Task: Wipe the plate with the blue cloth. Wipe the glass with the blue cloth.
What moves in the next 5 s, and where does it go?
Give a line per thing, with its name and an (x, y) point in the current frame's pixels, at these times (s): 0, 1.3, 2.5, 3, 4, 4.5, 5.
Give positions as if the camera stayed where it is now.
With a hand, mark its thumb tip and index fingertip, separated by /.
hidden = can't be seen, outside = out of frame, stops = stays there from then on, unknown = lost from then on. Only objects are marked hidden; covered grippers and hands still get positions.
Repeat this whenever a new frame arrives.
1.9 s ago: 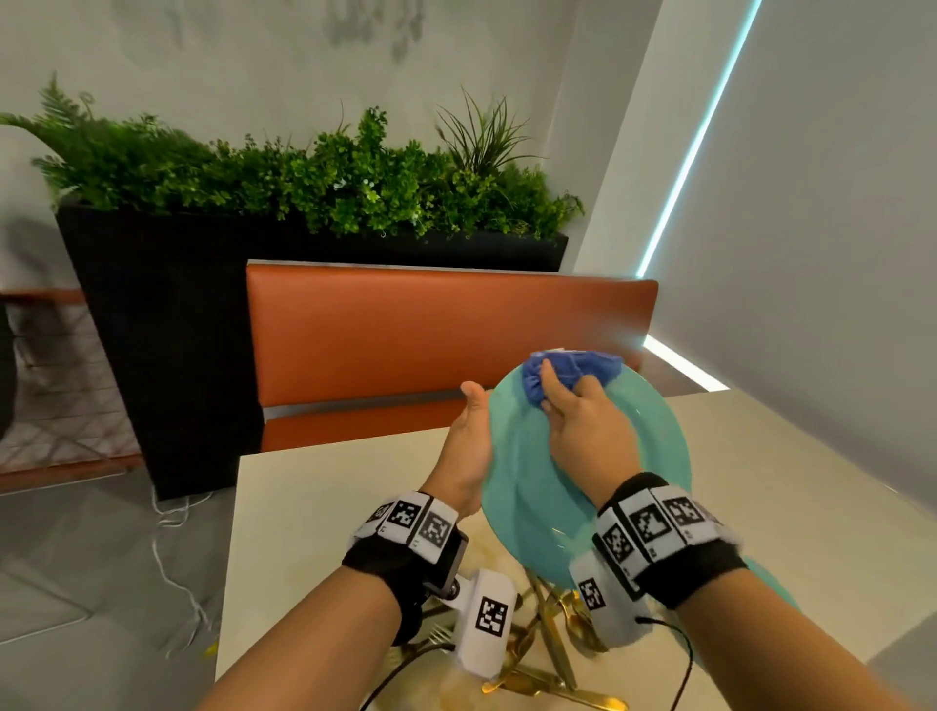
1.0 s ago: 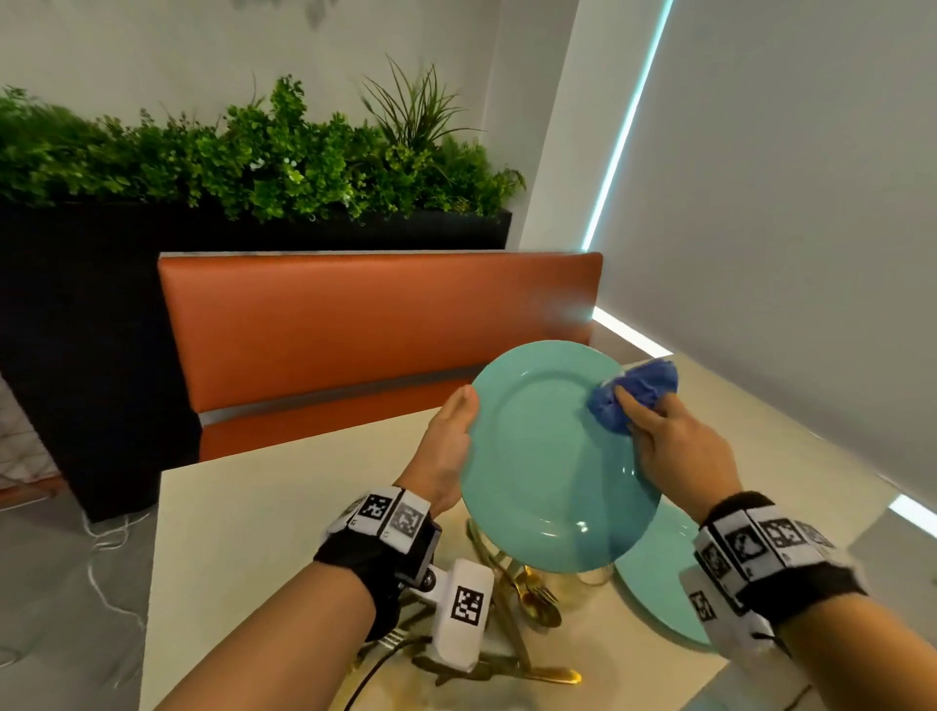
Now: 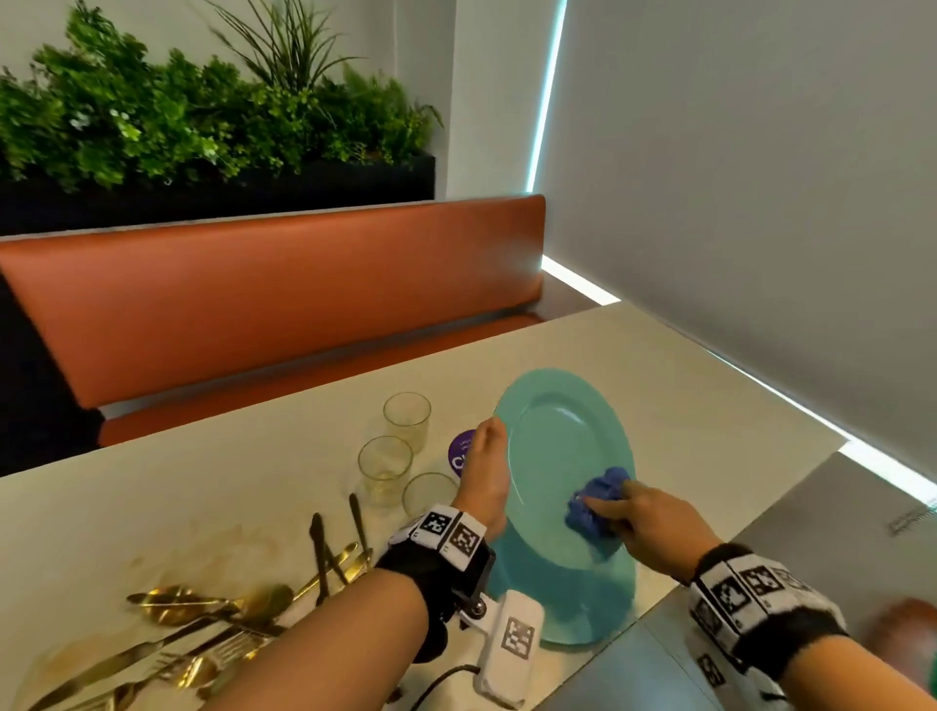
blue cloth: (596, 503) (607, 540) (444, 550) (392, 532) (294, 498) (239, 517) (179, 537)
teal plate: (564, 468) (553, 555) (530, 526) stops
clear drinking glass: (429, 498) (429, 498) (434, 580) (322, 547) (233, 513) (204, 514) (187, 484)
left hand: (499, 416)/(520, 420) (538, 554)/(489, 526) (456, 631)/(443, 535) (315, 616)/(343, 513) (218, 564)/(256, 479) (191, 573)/(238, 490) (188, 513)/(200, 449)
right hand: (600, 511)/(571, 492) (594, 497)/(592, 496) (428, 583)/(422, 578) (305, 575)/(296, 564) (207, 535)/(200, 538) (196, 538)/(175, 536) (161, 490)/(132, 497)

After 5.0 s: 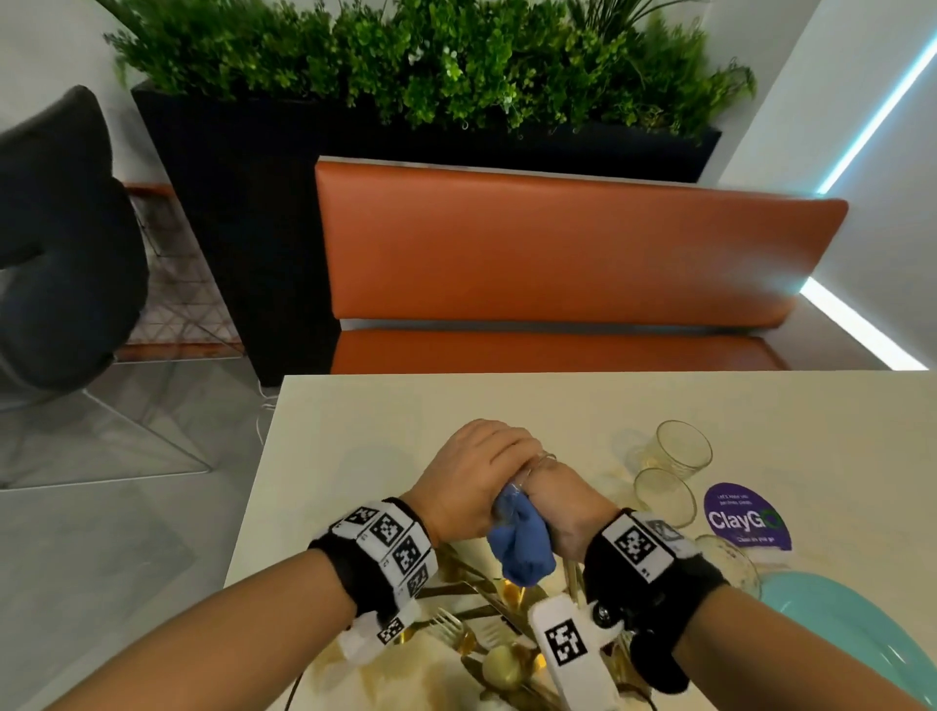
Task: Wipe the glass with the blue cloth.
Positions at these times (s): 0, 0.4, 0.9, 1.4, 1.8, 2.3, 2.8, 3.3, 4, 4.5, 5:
blue cloth: (520, 538) (521, 546) (561, 428) (552, 455) (513, 529) (482, 504) (501, 441) (497, 464) (673, 513) (848, 625) (787, 602)
clear drinking glass: (524, 481) (498, 486) (407, 424) (484, 450) (498, 460) (477, 458) (357, 409) (327, 395) stops
clear drinking glass: (726, 566) (726, 566) (726, 566) (726, 566) (726, 566) (726, 566) (726, 566) (726, 566) (720, 573) (716, 577) (762, 610)
left hand: (510, 504)/(541, 448) (495, 518)/(517, 455) (421, 456)/(397, 394) (476, 485)/(499, 412) (486, 497)/(512, 429) (477, 468)/(485, 423) (376, 437)/(342, 386) (361, 410)/(309, 381) (593, 542)/(576, 482) (749, 645)/(672, 548) (778, 656)/(773, 582)
right hand: (498, 475)/(485, 479) (477, 486)/(456, 487) (557, 389)/(537, 382) (480, 493)/(475, 482) (471, 461)/(461, 470) (464, 450)/(453, 451) (496, 413)/(495, 423) (496, 434)/(491, 446) (676, 471)/(658, 470) (827, 587)/(827, 579) (782, 609)/(754, 592)

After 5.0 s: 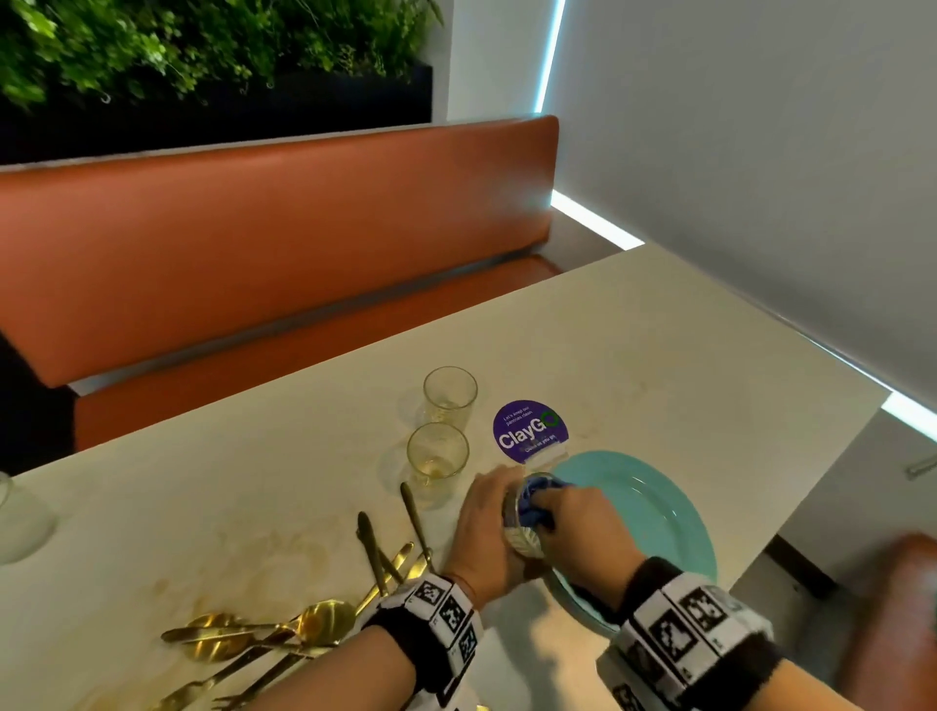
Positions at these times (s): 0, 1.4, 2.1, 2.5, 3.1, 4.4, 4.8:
blue cloth: (537, 501) (255, 572) (250, 540) (103, 596) (81, 571) (300, 484) (345, 468)
clear drinking glass: (527, 516) (109, 629) (117, 592) (4, 599) (87, 572) (75, 471) (78, 476)
left hand: (549, 548)/(536, 483) (141, 677)/(150, 566) (153, 634)/(157, 531) (119, 597)/(48, 522) (140, 606)/(106, 523) (138, 460)/(58, 507) (198, 439)/(158, 495)
right hand: (531, 512)/(515, 505) (121, 631)/(115, 617) (114, 604)/(126, 584) (74, 537)/(36, 561) (75, 593)/(68, 572) (290, 441)/(271, 452) (340, 421)/(322, 435)

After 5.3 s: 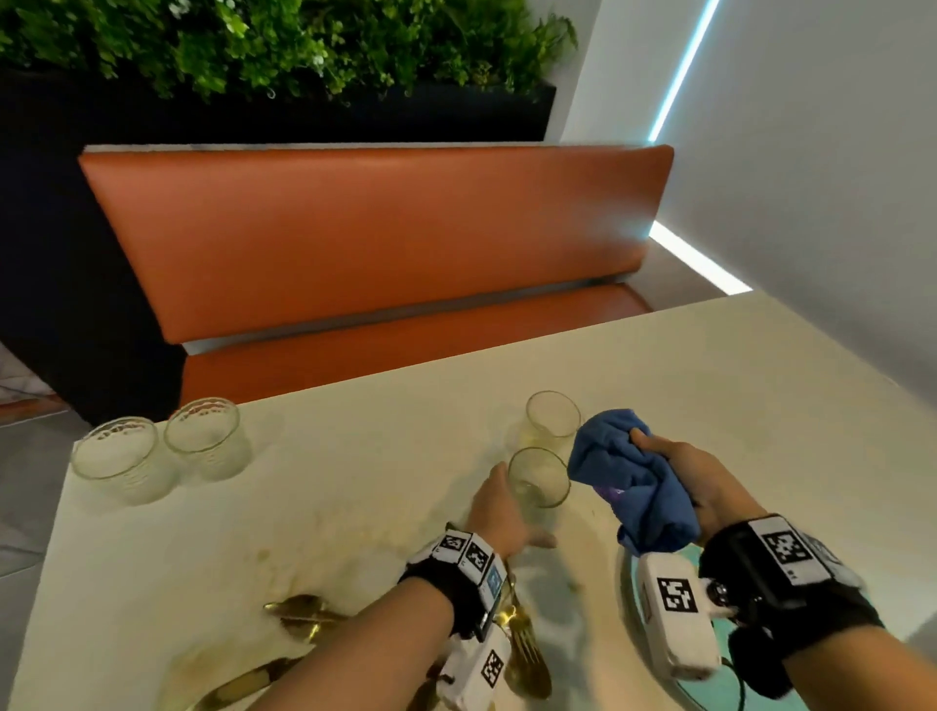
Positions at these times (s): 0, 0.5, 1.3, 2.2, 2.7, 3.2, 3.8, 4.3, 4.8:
blue cloth: (630, 481) (622, 516) (439, 630) hidden hidden (298, 627) (296, 524) (301, 531) (339, 522)
clear drinking glass: (536, 485) (565, 497) (460, 522) (363, 583) (322, 594) (284, 550) (229, 509) (160, 521) (131, 528)
left hand: (563, 542)/(507, 469) (584, 535)/(564, 471) (436, 584)/(448, 500) (325, 648)/(358, 553) (263, 682)/(319, 573) (284, 588)/(280, 515) (247, 568)/(198, 481) (190, 557)/(130, 517) (175, 559)/(36, 544)
right hand: (632, 430)/(612, 444) (605, 494)/(582, 482) (406, 536)/(384, 555) (327, 620)/(323, 593) (273, 624)/(261, 606) (275, 526)/(240, 540) (286, 450)/(243, 449) (291, 471)/(259, 479) (328, 466)/(301, 469)

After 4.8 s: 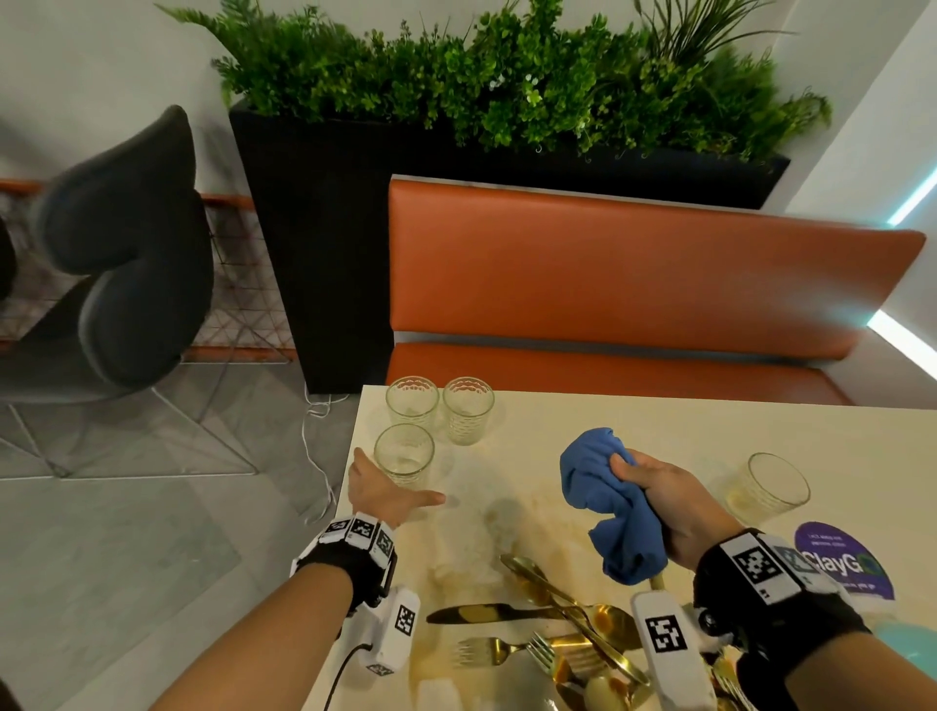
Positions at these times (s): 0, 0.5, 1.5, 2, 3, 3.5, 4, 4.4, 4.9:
blue cloth: (612, 503) (736, 521) (878, 502) (816, 630) (614, 626) (617, 633) (584, 572) (612, 517) (667, 468)
clear drinking glass: (767, 488) (767, 488) (844, 509) (789, 546) (606, 544) (593, 541) (600, 514) (562, 501) (489, 456)
left hand: (443, 493)/(353, 450) (631, 476)/(605, 430) (874, 542)/(856, 503) (769, 584)/(802, 510) (599, 572)/(620, 512) (567, 593)/(607, 514) (595, 540)/(602, 482) (568, 551)/(565, 467) (526, 485)/(474, 441)
right hand: (608, 455)/(585, 451) (728, 465)/(719, 480) (891, 536)/(858, 514) (760, 538)/(734, 530) (579, 537)/(561, 519) (569, 528)/(543, 522) (563, 511)/(546, 494) (620, 505)/(588, 503) (652, 444)/(630, 440)

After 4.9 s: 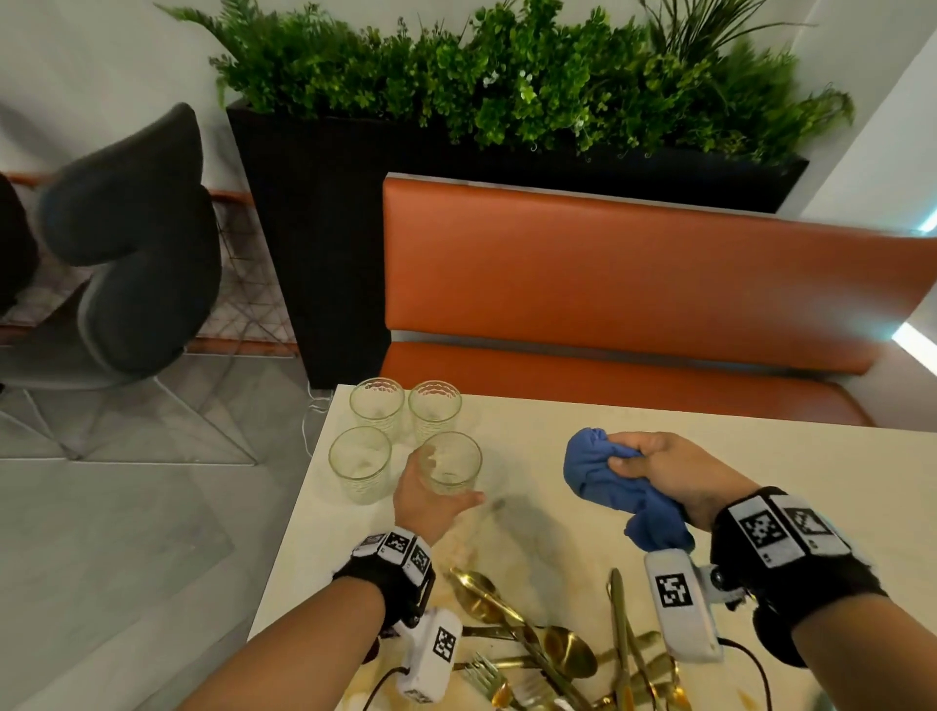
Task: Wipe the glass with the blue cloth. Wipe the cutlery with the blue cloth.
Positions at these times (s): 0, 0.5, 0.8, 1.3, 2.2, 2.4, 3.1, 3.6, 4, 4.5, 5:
blue cloth: (622, 488) (635, 506) (681, 554) outside (690, 655) (649, 669) (601, 615) (654, 559) (683, 548) (618, 574) (614, 560)
gold spoon: (527, 625) (527, 625) (527, 625) (532, 638) (651, 663) (624, 671) (554, 622) (588, 602) (608, 517) (639, 527) (611, 494)
left hand: (484, 496)/(436, 448) (464, 485)/(400, 467) (493, 510)/(425, 501) (516, 604)/(524, 591) (631, 665)/(643, 678) (598, 669)/(606, 670) (533, 615)/(538, 628) (555, 621)/(567, 630) (554, 557)/(568, 574) (598, 613)/(597, 625) (613, 492)/(605, 501)
right hand: (608, 461)/(586, 456) (624, 482)/(604, 477) (680, 515)/(660, 515) outside (690, 613)/(667, 584) (630, 648)/(628, 578) (608, 560)/(613, 602) (650, 525)/(660, 540) (724, 514)/(686, 533) (620, 529)/(626, 573) (589, 528)/(613, 545)

